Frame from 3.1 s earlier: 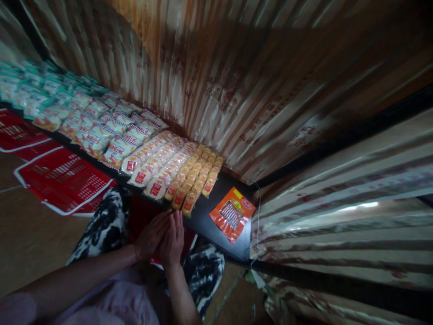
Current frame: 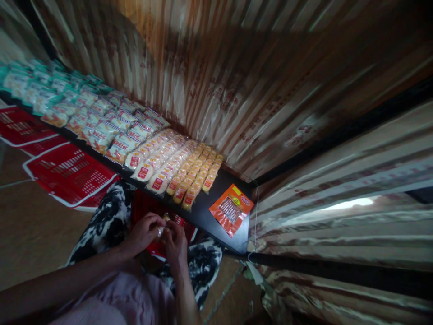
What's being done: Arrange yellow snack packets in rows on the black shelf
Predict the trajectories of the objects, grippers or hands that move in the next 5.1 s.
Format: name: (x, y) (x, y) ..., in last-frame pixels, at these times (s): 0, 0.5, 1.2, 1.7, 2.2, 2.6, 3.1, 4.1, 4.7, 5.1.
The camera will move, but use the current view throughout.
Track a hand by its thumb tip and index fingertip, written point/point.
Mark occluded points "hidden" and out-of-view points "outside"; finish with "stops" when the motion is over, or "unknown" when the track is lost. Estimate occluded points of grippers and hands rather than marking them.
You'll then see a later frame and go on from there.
yellow snack packet with red label: (164, 225) (173, 223) (187, 214) (192, 215) (193, 217) (197, 218) (197, 216) (195, 225) (196, 222) (200, 220)
left hand: (159, 229)/(163, 228) (173, 216)/(177, 216) (187, 211)/(189, 211) (191, 217)/(193, 212) (193, 218)/(194, 206) (197, 221)/(197, 210) (198, 219)/(193, 210) (193, 224)/(192, 217) (192, 221)/(189, 216) (196, 221)/(192, 215)
right hand: (169, 231)/(167, 223) (179, 230)/(178, 216) (187, 221)/(184, 214) (195, 219)/(188, 217) (201, 220)/(195, 219) (206, 220)/(199, 220) (211, 216)/(205, 212) (211, 220)/(202, 219) (211, 220)/(207, 213) (208, 222)/(213, 213)

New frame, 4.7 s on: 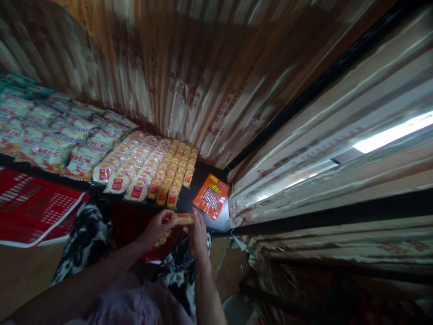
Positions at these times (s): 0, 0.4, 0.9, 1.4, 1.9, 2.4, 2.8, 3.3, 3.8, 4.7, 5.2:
yellow snack packet with red label: (182, 218) (185, 216) (187, 214) (188, 212) (187, 210) (188, 207) (188, 206) (189, 203) (186, 201) (190, 192) (188, 187)
left hand: (178, 219)/(175, 215) (182, 218)/(177, 213) (186, 220)/(179, 214) (188, 222)/(181, 216) (185, 219)/(181, 213) (187, 216)/(183, 212) (187, 213)/(185, 211) (185, 215)/(183, 208) (182, 215)/(182, 205) (186, 206)/(186, 197) (185, 202)/(186, 195)
right hand: (195, 213)/(191, 208) (193, 215)/(196, 206) (193, 215)/(194, 207) (192, 216)/(190, 209) (192, 213)/(190, 209) (193, 211)/(190, 207) (192, 211)/(190, 206) (190, 209)/(190, 205) (190, 206)/(189, 202) (192, 198)/(192, 194) (190, 193)/(189, 188)

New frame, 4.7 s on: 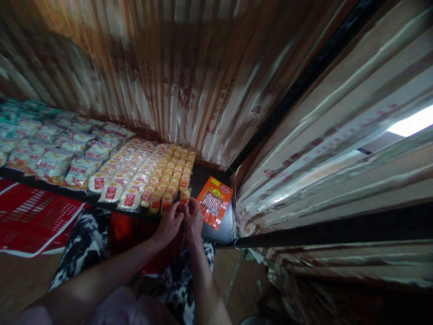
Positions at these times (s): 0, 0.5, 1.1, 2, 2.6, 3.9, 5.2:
left hand: (181, 213)/(181, 203) (180, 209)/(183, 201) (182, 206)/(184, 198) (180, 210)/(186, 199) (179, 203)/(187, 191) (175, 189)/(176, 177) (173, 168)/(174, 160)
right hand: (186, 204)/(187, 199) (185, 199)/(185, 193) (186, 196)/(186, 190) (185, 196)/(185, 191) (190, 195)/(188, 190) (186, 180)/(191, 173) (191, 171)/(197, 166)

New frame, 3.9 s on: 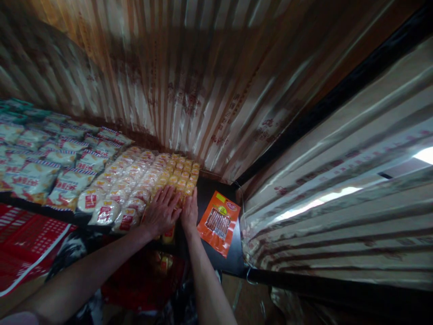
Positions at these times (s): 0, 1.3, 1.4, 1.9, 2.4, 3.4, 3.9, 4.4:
left hand: (179, 210)/(180, 194) (177, 184)/(177, 174) (177, 184)/(176, 174) (177, 182)/(177, 171) (179, 180)/(179, 170) (181, 180)/(181, 169) (168, 229)/(172, 210) (168, 229)/(170, 212)
right hand: (190, 198)/(195, 188) (197, 188)/(201, 180) (196, 186)/(199, 179) (199, 184)/(202, 178) (198, 180)/(199, 174) (206, 182)/(204, 176) (186, 217)/(195, 204) (179, 217)/(191, 204)

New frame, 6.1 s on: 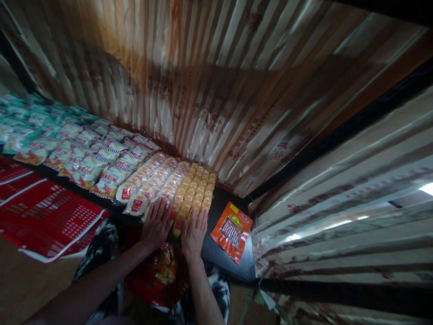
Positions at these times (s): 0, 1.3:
left hand: (170, 220)/(172, 204) (145, 203)/(140, 188)

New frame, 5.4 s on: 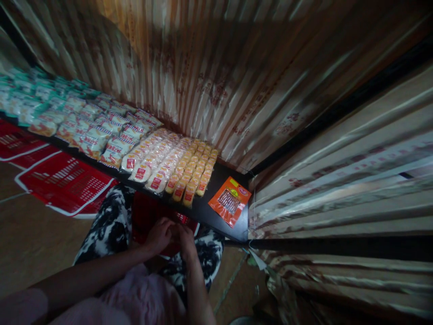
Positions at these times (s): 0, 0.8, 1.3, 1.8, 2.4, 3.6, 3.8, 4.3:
yellow snack packet with red label: hidden (184, 231) (190, 227) (191, 221) (196, 218) (203, 212) (203, 210) (204, 206)
left hand: (168, 231)/(175, 227) (175, 233)/(177, 225) (183, 229)/(183, 226) (186, 220)/(184, 229) (193, 216)/(194, 222) unknown
right hand: (180, 224)/(173, 225) (187, 222)/(186, 231) (200, 216)/(192, 230) (200, 219)/(196, 227) (202, 222)/(199, 220) (210, 212)/(206, 210) stops

